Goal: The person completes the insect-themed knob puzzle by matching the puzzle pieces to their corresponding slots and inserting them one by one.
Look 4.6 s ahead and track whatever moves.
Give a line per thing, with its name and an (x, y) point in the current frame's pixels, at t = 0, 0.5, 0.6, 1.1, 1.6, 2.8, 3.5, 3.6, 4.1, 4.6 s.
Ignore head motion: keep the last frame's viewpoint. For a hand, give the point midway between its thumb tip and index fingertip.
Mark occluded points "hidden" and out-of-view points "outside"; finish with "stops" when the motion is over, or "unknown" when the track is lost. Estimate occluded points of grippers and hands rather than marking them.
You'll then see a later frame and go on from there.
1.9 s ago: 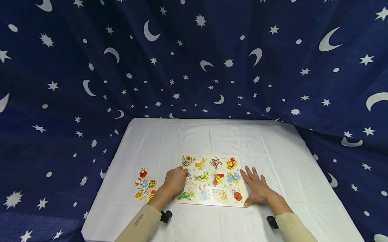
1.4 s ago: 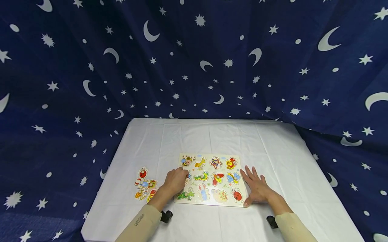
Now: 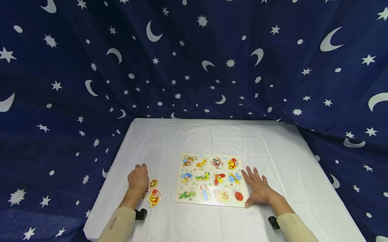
red ladybug puzzle piece: hidden (151, 170) (151, 170) (160, 169) (175, 172) (214, 183) (233, 192) (235, 193) (239, 196) (240, 197)
left hand: (146, 175) (150, 174) (151, 173) (161, 171) (178, 173) (217, 184) (237, 192) (239, 194) (244, 196) (244, 197)

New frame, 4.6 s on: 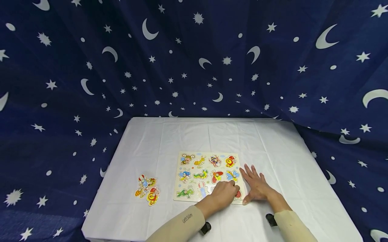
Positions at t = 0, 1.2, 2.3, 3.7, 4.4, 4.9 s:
blue and red beetle puzzle piece: (144, 182) (144, 182) hidden (191, 186) (204, 191) (206, 191)
left hand: (241, 194) (191, 175) (146, 181) (193, 186) (205, 190) (208, 192)

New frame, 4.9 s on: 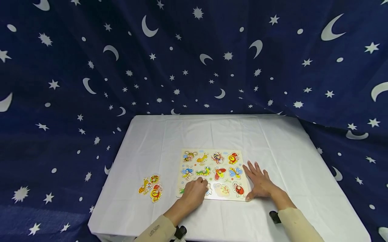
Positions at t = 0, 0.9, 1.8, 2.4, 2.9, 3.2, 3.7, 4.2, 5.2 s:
snail puzzle piece: (154, 179) (154, 179) (157, 179) (174, 175) (193, 180) (208, 184) (223, 189) stops
left hand: (211, 189) (177, 179) (156, 181) (174, 177) (194, 179) (210, 185) (226, 190) (228, 191) (215, 188)

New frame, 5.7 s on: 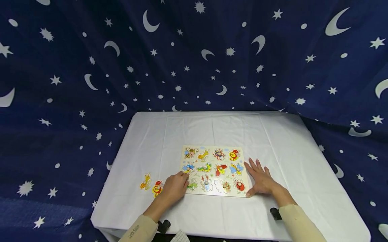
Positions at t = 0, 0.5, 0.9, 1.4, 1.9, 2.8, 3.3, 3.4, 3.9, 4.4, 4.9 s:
red and yellow bug puzzle piece: (158, 188) (160, 188) (161, 187) (179, 170) (197, 159) (223, 154) (233, 155) (234, 155) (237, 155) stops
left hand: (192, 182) (166, 186) (162, 189) (182, 172) (200, 163) (228, 156) (236, 156) (237, 156) (240, 157) stops

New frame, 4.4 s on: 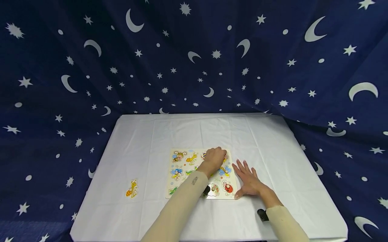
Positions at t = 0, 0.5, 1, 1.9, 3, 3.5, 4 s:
yellow ant puzzle piece: (132, 189) (132, 189) (132, 189) hidden (136, 184) (167, 167) (182, 159)
left hand: (229, 158) (229, 160) (221, 161) (147, 176) (133, 190) (166, 171) (183, 162)

